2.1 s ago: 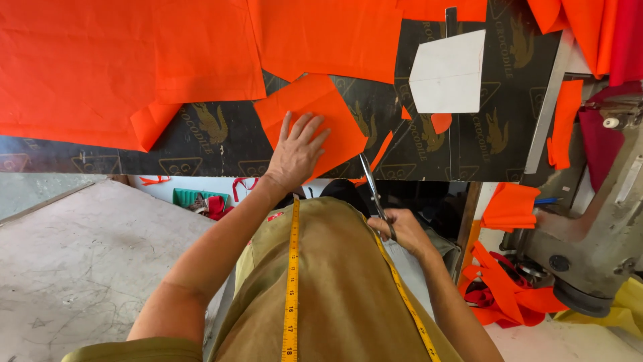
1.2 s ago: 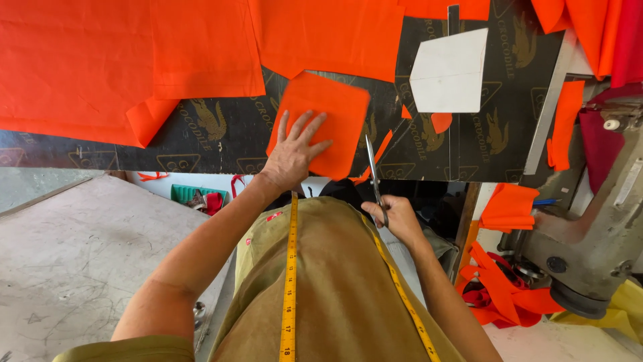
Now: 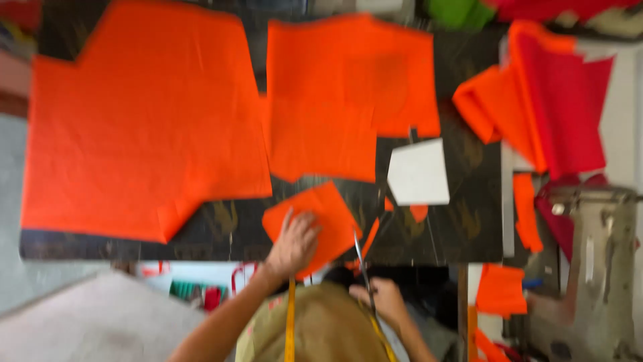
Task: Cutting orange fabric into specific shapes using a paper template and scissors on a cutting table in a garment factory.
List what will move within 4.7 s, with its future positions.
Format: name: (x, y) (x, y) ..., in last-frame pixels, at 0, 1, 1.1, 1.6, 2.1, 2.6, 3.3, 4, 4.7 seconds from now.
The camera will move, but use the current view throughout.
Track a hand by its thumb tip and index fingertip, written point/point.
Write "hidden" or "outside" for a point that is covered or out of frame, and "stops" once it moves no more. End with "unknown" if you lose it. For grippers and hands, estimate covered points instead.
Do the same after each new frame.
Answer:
metal tailor scissors: (365, 274) (360, 265) (361, 276) (361, 265) (361, 257) (360, 256) (355, 261) (354, 250) (391, 239)
orange fabric pocket piece: (312, 227) (312, 225) (312, 230) (313, 227) (314, 227) (313, 227) (308, 235) (308, 235) (275, 196)
left hand: (317, 239)/(320, 228) (331, 227)/(329, 202) (330, 231)/(330, 208) (331, 230)/(329, 206) (331, 229)/(329, 206) (331, 230)/(329, 206) (324, 248)/(331, 223) (325, 248)/(330, 221) (264, 200)/(256, 212)
right hand: (352, 290)/(369, 300) (347, 286)/(366, 297) (348, 291)/(363, 300) (348, 285)/(362, 299) (347, 274)/(361, 287) (345, 272)/(361, 284) (343, 280)/(358, 290) (340, 270)/(355, 282) (372, 258)/(384, 272)

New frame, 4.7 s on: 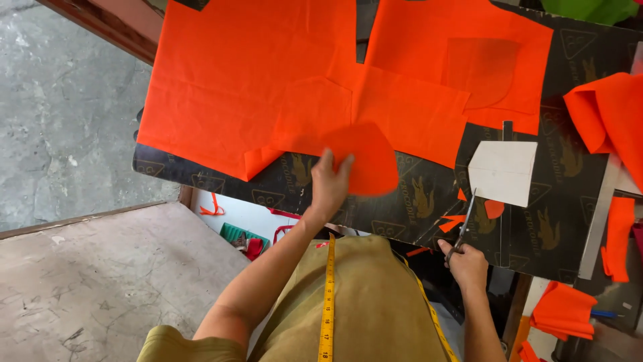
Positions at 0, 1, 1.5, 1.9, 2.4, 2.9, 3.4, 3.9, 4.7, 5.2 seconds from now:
metal tailor scissors: (463, 228) (465, 225) (437, 238) (433, 266) (408, 240) (412, 242) (411, 224) (428, 219) (454, 215) (454, 215)
orange fabric pocket piece: (359, 159) (244, 101) (244, 101) (244, 101) (244, 101) (244, 101) (244, 101) (244, 101) (244, 101) (358, 180)
orange fabric pocket piece: (312, 116) (315, 119) (343, 195) (357, 183) (360, 197) (359, 198) (357, 204) (355, 204) (401, 196) (418, 200)
left hand: (350, 160)/(340, 171) (303, 139)/(305, 146) (360, 176)/(369, 172) (376, 189)/(377, 171) (380, 204)/(380, 185) (377, 209)/(380, 189) (366, 231)/(384, 219) (371, 208)/(379, 181) (245, 117)/(206, 131) (347, 176)/(379, 146)
right hand: (438, 243)/(446, 259) (442, 239)/(449, 255) (423, 258)/(432, 272) (420, 285)/(430, 302) (393, 257)/(402, 267) (401, 262)/(409, 277) (401, 245)/(418, 255) (413, 241)/(426, 246) (404, 198)/(416, 189) (429, 200)/(436, 189)

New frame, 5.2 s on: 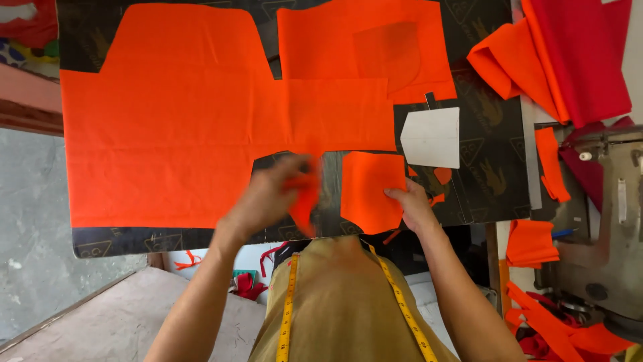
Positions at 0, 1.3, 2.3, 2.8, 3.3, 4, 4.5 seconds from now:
metal tailor scissors: (410, 194) (410, 194) (410, 194) (410, 194) (392, 177) (410, 181) (410, 181)
orange fabric pocket piece: (304, 196) (411, 183) (421, 167) (522, 121) (497, 126) stops
orange fabric pocket piece: (373, 192) (426, 179) (425, 170) (526, 120) (497, 126) stops
large orange fabric sheet: (191, 121) (191, 121) (191, 121) (201, 120) (186, 150) (207, 137) (217, 137)
left hand: (293, 196)/(313, 158) (414, 173)/(402, 171) (407, 168)/(391, 169) (283, 133)/(270, 123) (181, 188)/(151, 179) (258, 173)/(247, 151) (93, 206)/(92, 228)
right hand: (381, 189)/(385, 176) (434, 181)/(431, 169) (446, 157)/(443, 148) (517, 116)/(529, 102) (393, 186)/(398, 176) (347, 159)/(363, 138) (292, 182)/(288, 158)

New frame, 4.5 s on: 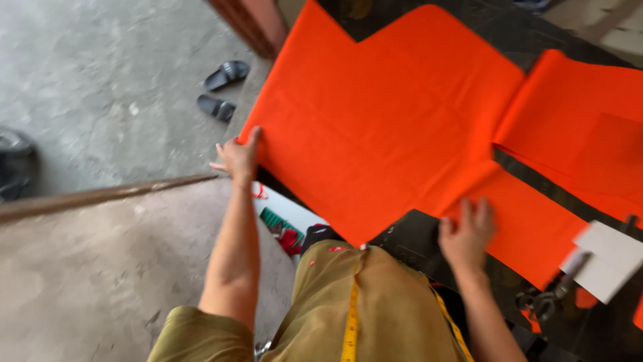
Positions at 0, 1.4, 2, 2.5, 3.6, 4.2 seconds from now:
large orange fabric sheet: (387, 126) (453, 159) (599, 51) (543, 221) (407, 148) (402, 136)
left hand: (262, 128)/(247, 143) (414, 150)/(412, 121) outside (404, 229)/(391, 239) (243, 41)/(247, 39) (229, 44)/(221, 29)
right hand: (446, 219)/(465, 200) (457, 199)/(506, 179) outside outside (521, 256)/(542, 244) outside

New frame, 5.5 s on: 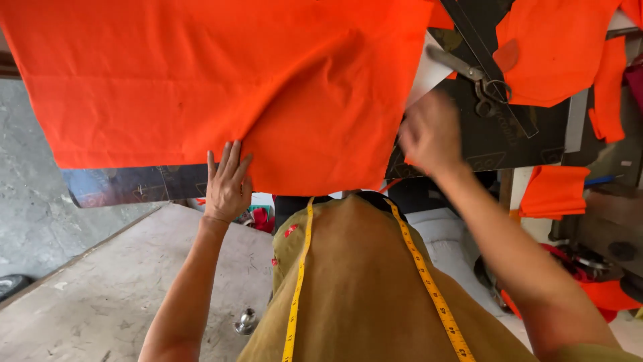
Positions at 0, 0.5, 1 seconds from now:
large orange fabric sheet: (231, 80) (239, 94) (231, 91)
left hand: (248, 173)/(253, 153) (278, 202)/(282, 179) (290, 189)/(285, 178)
right hand: (404, 121)/(402, 101) (411, 177)/(404, 168) (415, 146)/(414, 155)

